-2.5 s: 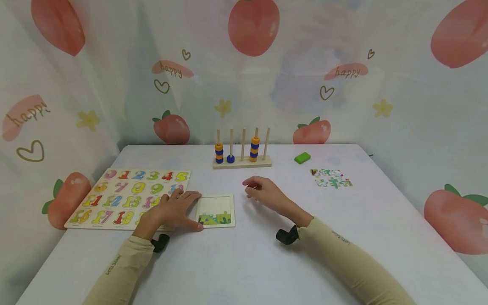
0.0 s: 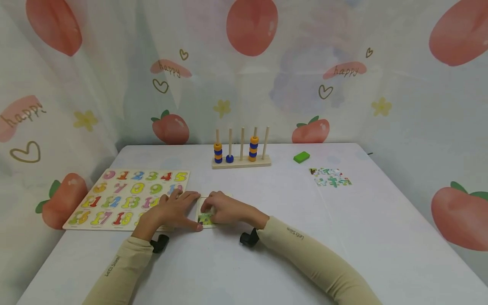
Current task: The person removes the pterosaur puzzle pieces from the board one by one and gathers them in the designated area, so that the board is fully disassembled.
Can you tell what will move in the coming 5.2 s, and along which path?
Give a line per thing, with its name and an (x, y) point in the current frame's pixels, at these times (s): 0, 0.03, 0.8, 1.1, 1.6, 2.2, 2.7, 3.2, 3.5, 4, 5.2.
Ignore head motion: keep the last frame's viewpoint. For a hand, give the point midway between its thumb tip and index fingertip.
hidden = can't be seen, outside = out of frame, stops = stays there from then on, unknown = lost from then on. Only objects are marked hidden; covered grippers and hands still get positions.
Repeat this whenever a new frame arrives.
green corner puzzle piece with dark patch: (203, 219) (203, 219) (203, 218) (203, 218) (207, 214) (221, 210) (235, 206) (249, 203) (257, 200) (274, 198) (313, 192)
right hand: (217, 216) (217, 216) (217, 214) (213, 211) (218, 206) (231, 201) (245, 198) (258, 193) (266, 192) (282, 188) (320, 184)

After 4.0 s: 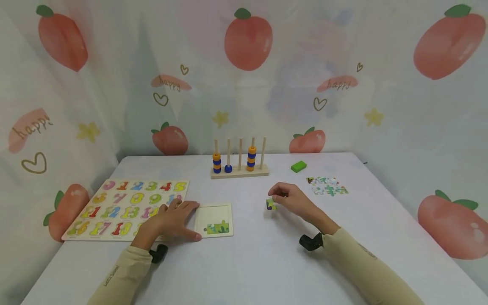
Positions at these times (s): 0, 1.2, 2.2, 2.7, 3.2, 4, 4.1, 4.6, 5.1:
green corner puzzle piece with dark patch: (271, 205) (310, 199) (326, 201) stops
right hand: (279, 196) (316, 191) (334, 196) (333, 197) (327, 191) (303, 188) (298, 189) (282, 194) (265, 197)

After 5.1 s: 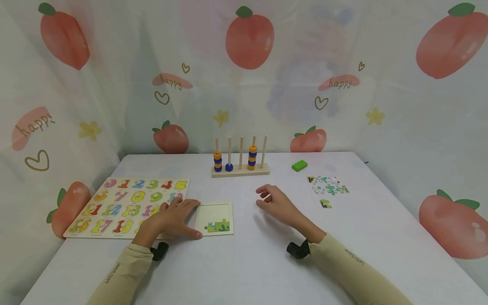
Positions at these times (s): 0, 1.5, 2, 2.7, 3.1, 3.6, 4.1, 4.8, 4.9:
green edge puzzle piece with teal patch: (213, 226) (213, 226) (212, 226) (212, 227) (214, 226) (224, 218) (237, 208) (257, 202) (259, 202)
right hand: (266, 196) (226, 224) (225, 227) (223, 222) (226, 220) (237, 212) (250, 203) (269, 198) (272, 198)

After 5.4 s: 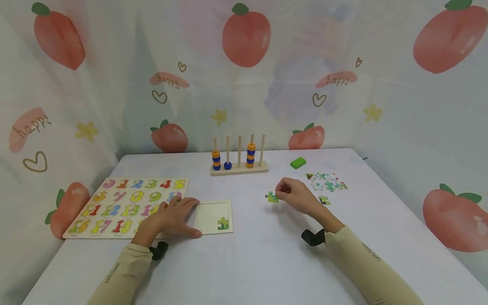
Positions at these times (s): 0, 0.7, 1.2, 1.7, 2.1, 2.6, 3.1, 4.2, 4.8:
green edge puzzle piece with teal patch: (272, 197) (294, 196) (308, 193) (322, 194) (330, 194) (336, 196) (338, 200) stops
right hand: (284, 193) (305, 191) (319, 188) (332, 188) (341, 188) (349, 191) (351, 195) (344, 185) (326, 187)

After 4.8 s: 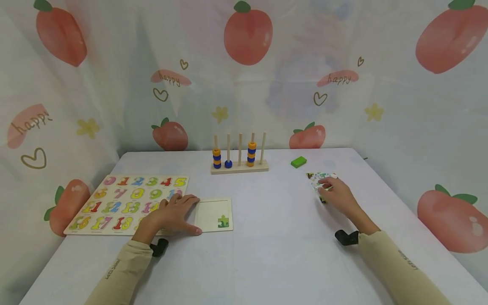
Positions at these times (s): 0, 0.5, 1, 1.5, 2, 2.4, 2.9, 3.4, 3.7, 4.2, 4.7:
right hand: (326, 186) (310, 189) (294, 194) (279, 198) (265, 202) (253, 206) (235, 211) (231, 220) (231, 222) (231, 216) (233, 212)

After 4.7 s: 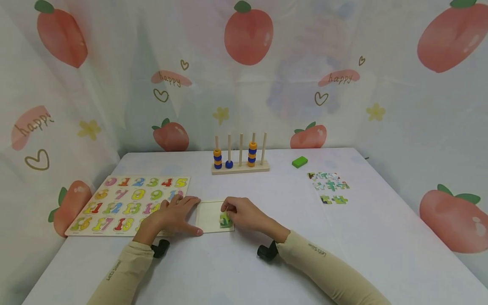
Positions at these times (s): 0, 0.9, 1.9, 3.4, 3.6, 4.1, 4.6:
green corner puzzle piece with leaf pattern: (226, 219) (244, 212) (273, 189) (326, 173) (333, 175) (349, 183) (352, 194)
right hand: (234, 212) (253, 204) (282, 183) (334, 166) (342, 168) (357, 175) (360, 189)

